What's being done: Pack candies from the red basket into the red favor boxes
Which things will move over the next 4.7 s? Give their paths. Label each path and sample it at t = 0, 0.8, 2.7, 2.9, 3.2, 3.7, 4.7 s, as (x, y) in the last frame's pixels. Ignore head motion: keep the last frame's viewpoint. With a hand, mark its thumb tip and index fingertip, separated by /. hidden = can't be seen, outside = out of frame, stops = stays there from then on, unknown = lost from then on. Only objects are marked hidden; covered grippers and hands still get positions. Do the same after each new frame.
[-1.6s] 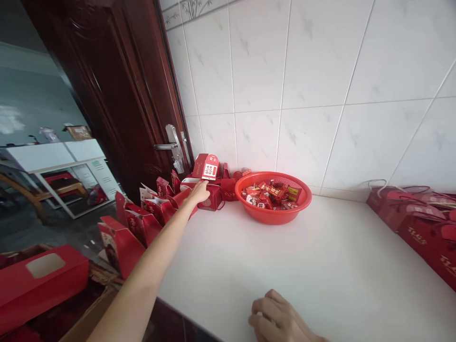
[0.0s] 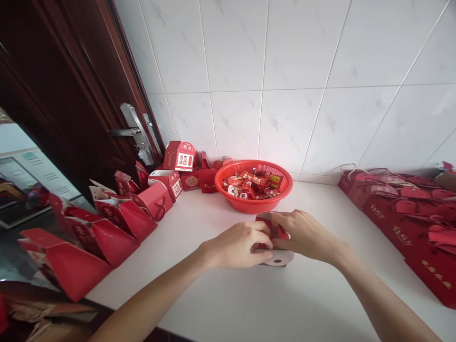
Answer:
red arched favor box with cord handles: (274, 241) (254, 233) (250, 224) stops
left hand: (270, 253)/(271, 258) (261, 239)/(255, 216) unknown
right hand: (276, 236)/(274, 235) (274, 235)/(270, 229) (263, 186)/(265, 181) (262, 178)/(268, 170) (258, 182)/(257, 182) (258, 182)/(254, 182) (260, 181)/(253, 182)

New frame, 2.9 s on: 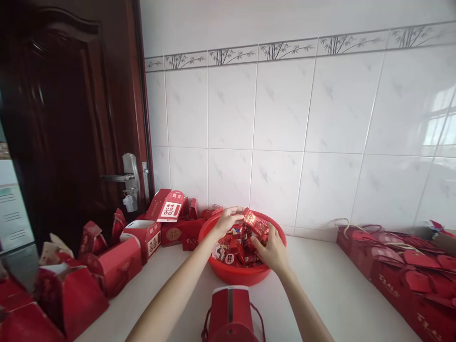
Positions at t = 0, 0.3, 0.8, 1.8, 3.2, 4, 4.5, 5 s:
red and gold candy packets: (256, 225) (250, 234) (249, 233) (250, 235) (256, 243) (249, 250) (251, 250) (252, 247)
left hand: (245, 217)/(249, 213) (243, 220)/(244, 215) (251, 225)/(242, 235) (250, 225)/(246, 233) (244, 267)/(244, 252) (236, 257)/(233, 251) (231, 267)/(239, 251) (237, 231)/(240, 221)
right hand: (255, 236)/(262, 224) (249, 244)/(249, 242) (248, 245)/(245, 243) (250, 244)/(244, 242) (252, 241)/(260, 248) (254, 253)/(250, 241) (251, 253)/(249, 246) (250, 250)/(251, 239)

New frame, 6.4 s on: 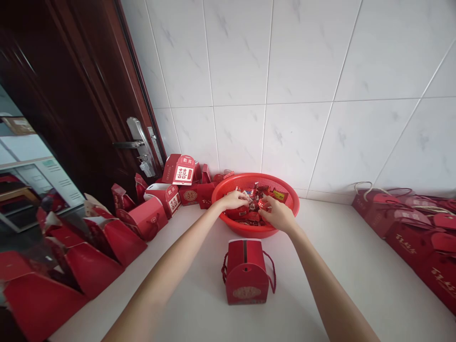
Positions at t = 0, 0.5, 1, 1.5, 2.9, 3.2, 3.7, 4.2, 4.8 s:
red and gold candy packets: (263, 206) (263, 205) (258, 199) (266, 195) (271, 192) stops
left hand: (247, 203)/(250, 205) (244, 206)/(245, 209) (257, 193)/(262, 191) (236, 197)/(237, 192) (248, 184)/(247, 186) (256, 207)/(251, 204) (241, 193)/(241, 195) (257, 224)/(268, 227) (242, 194)/(245, 191)
right hand: (260, 210)/(260, 201) (261, 210)/(260, 201) (257, 202)/(258, 199) (264, 195)/(264, 195) (269, 192)/(269, 192) stops

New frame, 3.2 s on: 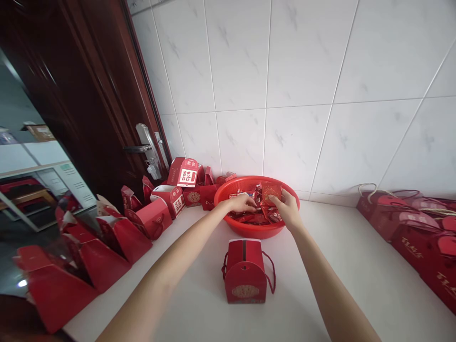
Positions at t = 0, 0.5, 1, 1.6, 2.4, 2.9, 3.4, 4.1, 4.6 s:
red and gold candy packets: (271, 194) (271, 195) (271, 197) (270, 196) (271, 198) (271, 198) (271, 198) (271, 197) (286, 195)
left hand: (257, 209)/(252, 206) (243, 195)/(243, 197) (258, 226)/(269, 229) (244, 196)/(247, 193) (253, 226)/(266, 228) (250, 225)/(258, 221) (257, 204)/(253, 208) (255, 219)/(260, 218) (254, 229)/(256, 219)
right hand: (269, 195)/(270, 194) (269, 195)/(269, 194) (270, 195)/(272, 197) (269, 195)/(271, 196) (270, 196)/(271, 197) (270, 196)/(272, 198) (270, 196)/(274, 199) (270, 196)/(273, 198) (285, 194)/(286, 196)

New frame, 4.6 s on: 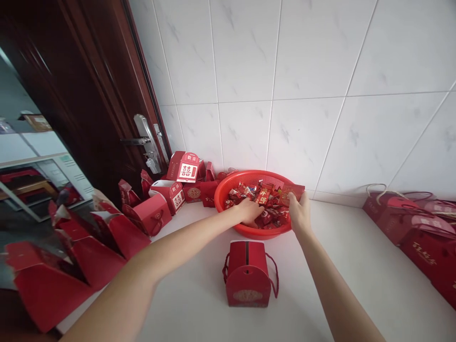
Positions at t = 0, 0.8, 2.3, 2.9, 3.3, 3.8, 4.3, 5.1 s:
red plastic candy basket: (256, 204) (265, 205) (271, 198) (273, 200) (281, 198) (273, 197) (268, 196) (266, 195)
red and gold candy packets: (291, 194) (276, 215) hidden hidden hidden hidden hidden hidden
left hand: (255, 227)/(258, 217) (240, 198)/(249, 186) (251, 208)/(251, 207) (248, 235)/(258, 225) (269, 210)/(277, 210) (298, 226)/(299, 216) (277, 199)/(273, 199) (249, 175)/(246, 179)
right hand: (289, 192)/(291, 194) (276, 219)/(273, 211) (270, 235)/(264, 228) (268, 236)/(264, 227) (269, 234)/(264, 229) (268, 235)/(261, 228) (267, 232)/(263, 232) (267, 232)/(263, 227)

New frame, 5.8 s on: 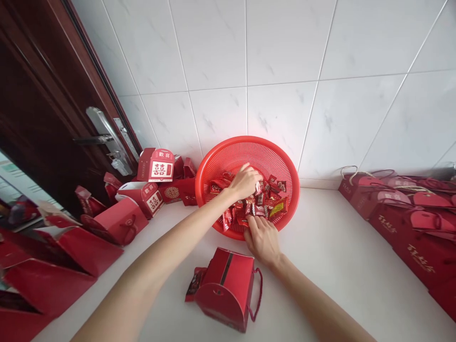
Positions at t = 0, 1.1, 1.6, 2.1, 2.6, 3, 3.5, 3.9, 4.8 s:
red and gold candy packets: hidden hidden (259, 189) (259, 189) (267, 186) (268, 184) (267, 183) (269, 182) (265, 184)
small white and red candy: (258, 187) (257, 179) (243, 175) (252, 182) (262, 180) (262, 180) (262, 180) (262, 179) (258, 179)
left hand: (252, 180)/(263, 183) (257, 179)/(250, 185) (245, 173)/(245, 179) (253, 179)/(247, 189) (243, 218)/(251, 210) (229, 183)/(228, 183) (240, 209)/(242, 206) (246, 183)/(239, 191) (237, 182)/(236, 181)
right hand: (250, 226)/(246, 224) (249, 217)/(247, 217) (260, 185)/(256, 187) (257, 177)/(258, 178) (259, 181)/(265, 182) (259, 182)/(265, 182) (259, 181)/(264, 181) (260, 181)/(265, 180) (255, 181)/(261, 180)

